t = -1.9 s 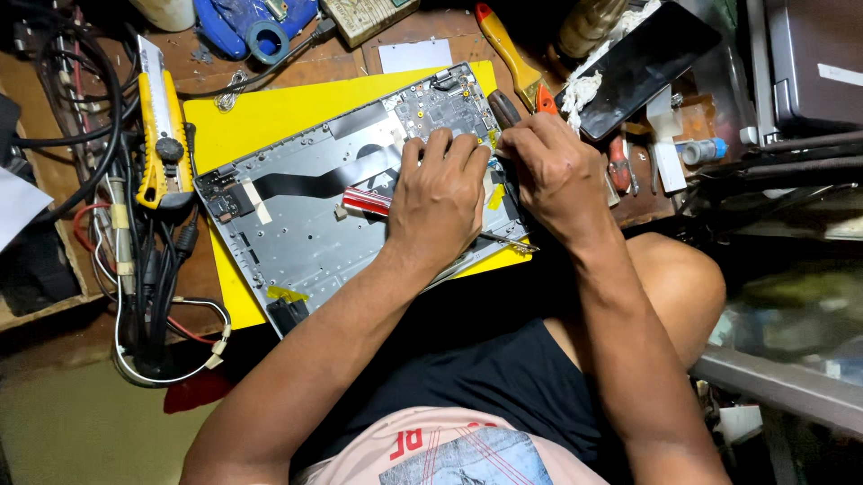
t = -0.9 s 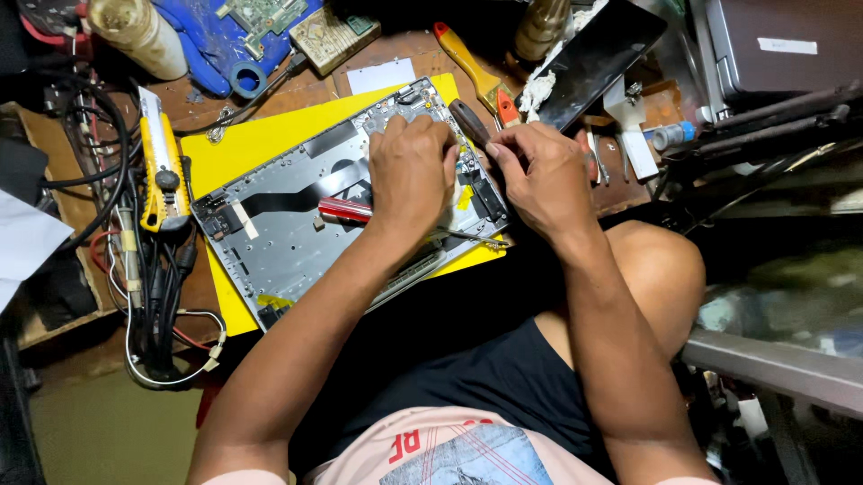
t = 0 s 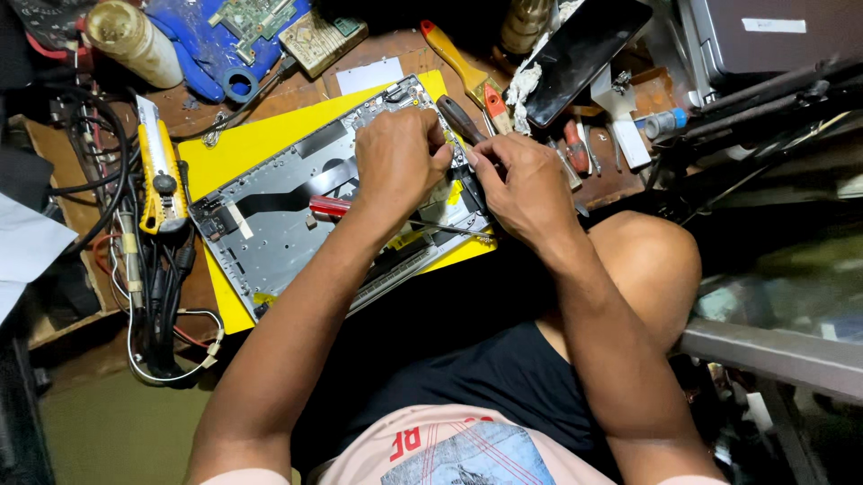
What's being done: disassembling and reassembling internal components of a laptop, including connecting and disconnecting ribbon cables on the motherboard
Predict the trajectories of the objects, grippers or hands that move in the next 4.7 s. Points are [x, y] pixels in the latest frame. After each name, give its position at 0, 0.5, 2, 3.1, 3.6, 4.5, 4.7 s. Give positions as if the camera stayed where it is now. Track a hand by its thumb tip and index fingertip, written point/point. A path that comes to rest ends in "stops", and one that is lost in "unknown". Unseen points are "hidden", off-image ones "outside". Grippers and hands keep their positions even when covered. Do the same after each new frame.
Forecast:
small white ribbon cable with blue tab: [456, 163] [458, 161] [437, 163] [441, 158] [448, 158] hidden hidden
left hand: [443, 151]/[434, 156] [441, 151]/[435, 151] [420, 139]/[430, 133] [423, 150]/[423, 127] [436, 153]/[435, 146] [455, 152]/[441, 150] [458, 152]/[441, 152]
right hand: [476, 154]/[472, 153] [480, 165]/[469, 186] [467, 147]/[469, 143] [456, 153]/[463, 152] stops

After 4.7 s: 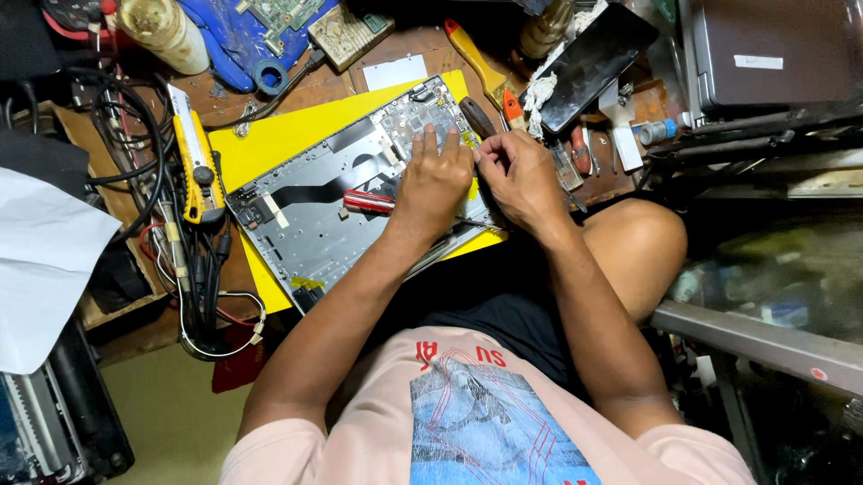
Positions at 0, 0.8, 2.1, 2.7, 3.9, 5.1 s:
left hand: [480, 154]/[463, 152] [464, 150]/[463, 151] [461, 143]/[464, 142] stops

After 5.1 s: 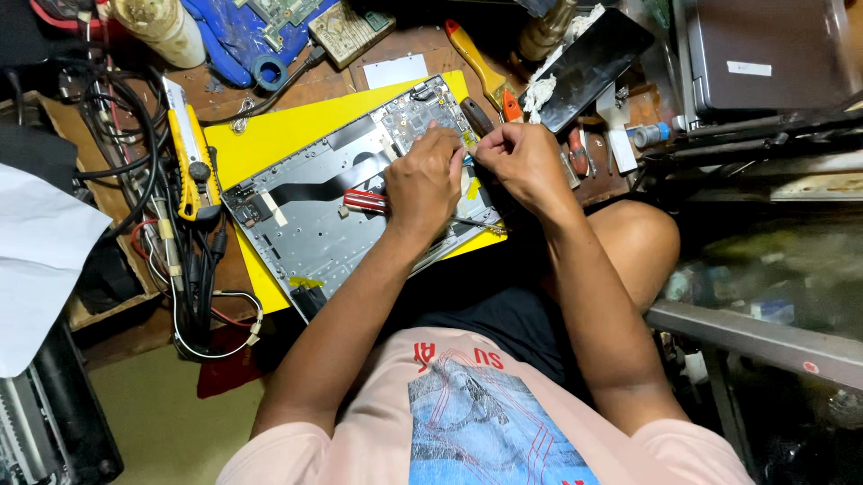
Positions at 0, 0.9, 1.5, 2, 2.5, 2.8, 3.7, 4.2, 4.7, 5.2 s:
left hand: [459, 145]/[463, 143] [431, 143]/[449, 129] [431, 140]/[448, 124] [439, 140]/[449, 129] [446, 155]/[438, 118] [449, 160]/[430, 106] [456, 164]/[427, 97] [458, 163]/[429, 94] stops
right hand: [478, 154]/[480, 152] [504, 149]/[500, 142] [466, 168]/[470, 161] [470, 162]/[477, 160] [475, 159]/[481, 159] [475, 157]/[483, 161] [478, 159]/[483, 163] [479, 159]/[482, 163] [472, 154]/[473, 156] [473, 155]/[475, 158]

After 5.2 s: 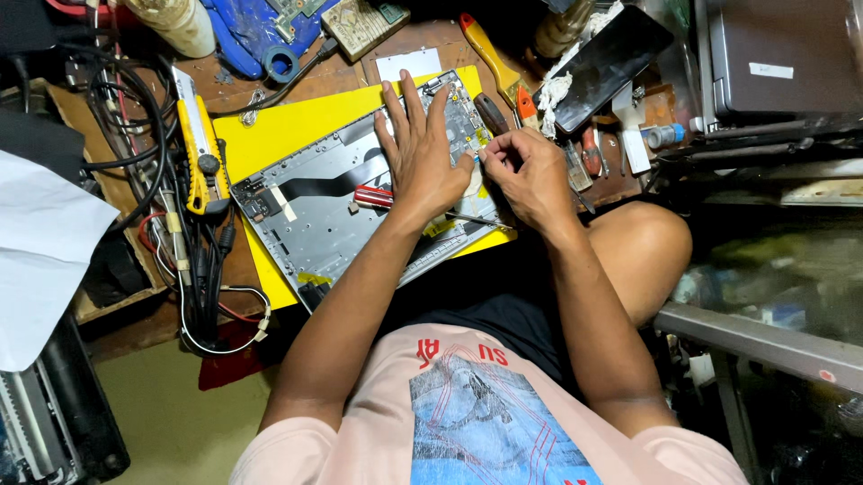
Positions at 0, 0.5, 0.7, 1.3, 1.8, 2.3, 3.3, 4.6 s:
left hand: [466, 161]/[446, 86] [465, 160]/[446, 86] [463, 162]/[446, 87] [467, 150]/[469, 143] [469, 150]/[468, 148] [469, 149]/[469, 148] [451, 161]/[465, 160] [470, 144]/[469, 139]

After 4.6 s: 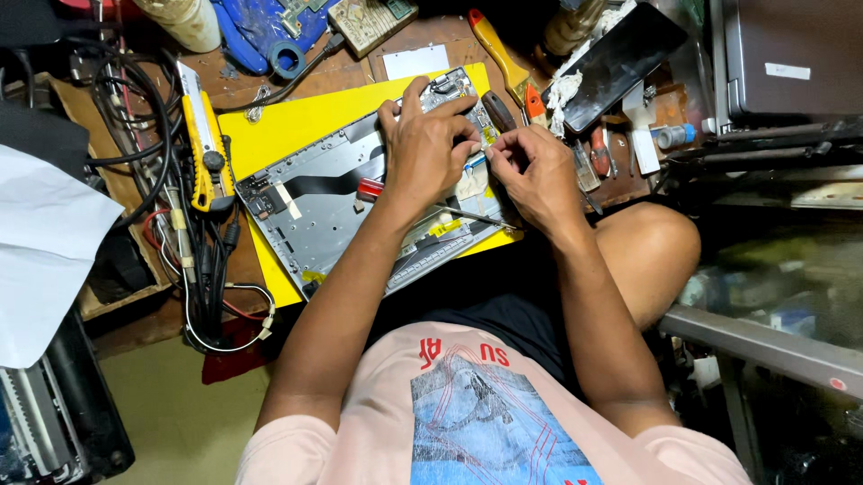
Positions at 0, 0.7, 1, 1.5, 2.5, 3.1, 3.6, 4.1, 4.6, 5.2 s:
right hand: [492, 149]/[496, 151] [495, 153]/[495, 155] [496, 154]/[493, 155] [496, 154]/[494, 155] [491, 169]/[485, 150] [492, 164]/[490, 147] [492, 157]/[493, 149] [501, 165]/[489, 151] stops

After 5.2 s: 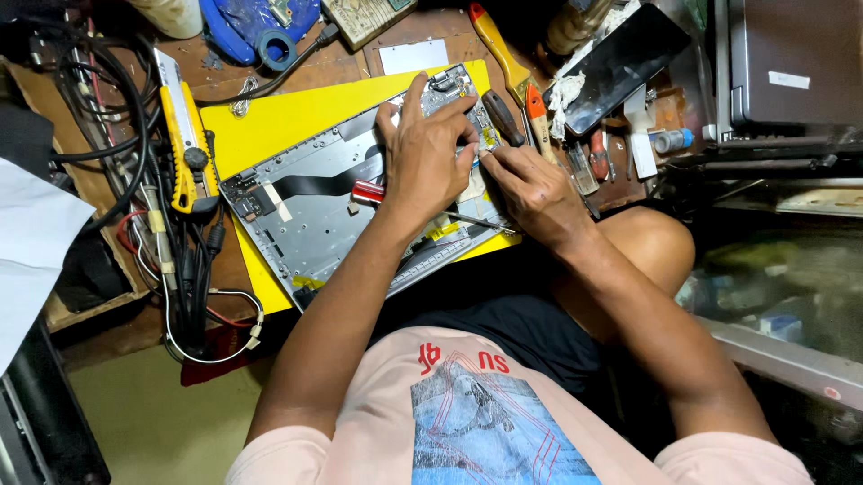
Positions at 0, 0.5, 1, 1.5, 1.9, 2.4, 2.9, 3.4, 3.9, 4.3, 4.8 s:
small white ribbon cable with blue tab: [479, 159] [479, 159] [483, 159] [485, 156] [483, 160] [479, 166] [484, 166] [494, 171] [489, 175] [490, 174] [489, 182]
left hand: [475, 148]/[475, 144] [473, 148]/[474, 144] [475, 151]/[473, 146] [482, 154]/[474, 146] [482, 153]/[475, 149] [469, 131]/[472, 125] [465, 160]/[471, 156] [481, 157]/[477, 160] [474, 191]/[481, 171] [485, 170]/[478, 167] [485, 177]/[476, 183]
right hand: [495, 170]/[478, 151] [493, 161]/[494, 152] [496, 149]/[499, 147] [498, 150]/[503, 149] [522, 134]/[517, 130] [504, 171]/[495, 147] [496, 174]/[496, 171] [500, 177]/[500, 180] [500, 167]/[493, 169] [500, 164]/[492, 165] [498, 181]/[496, 173]

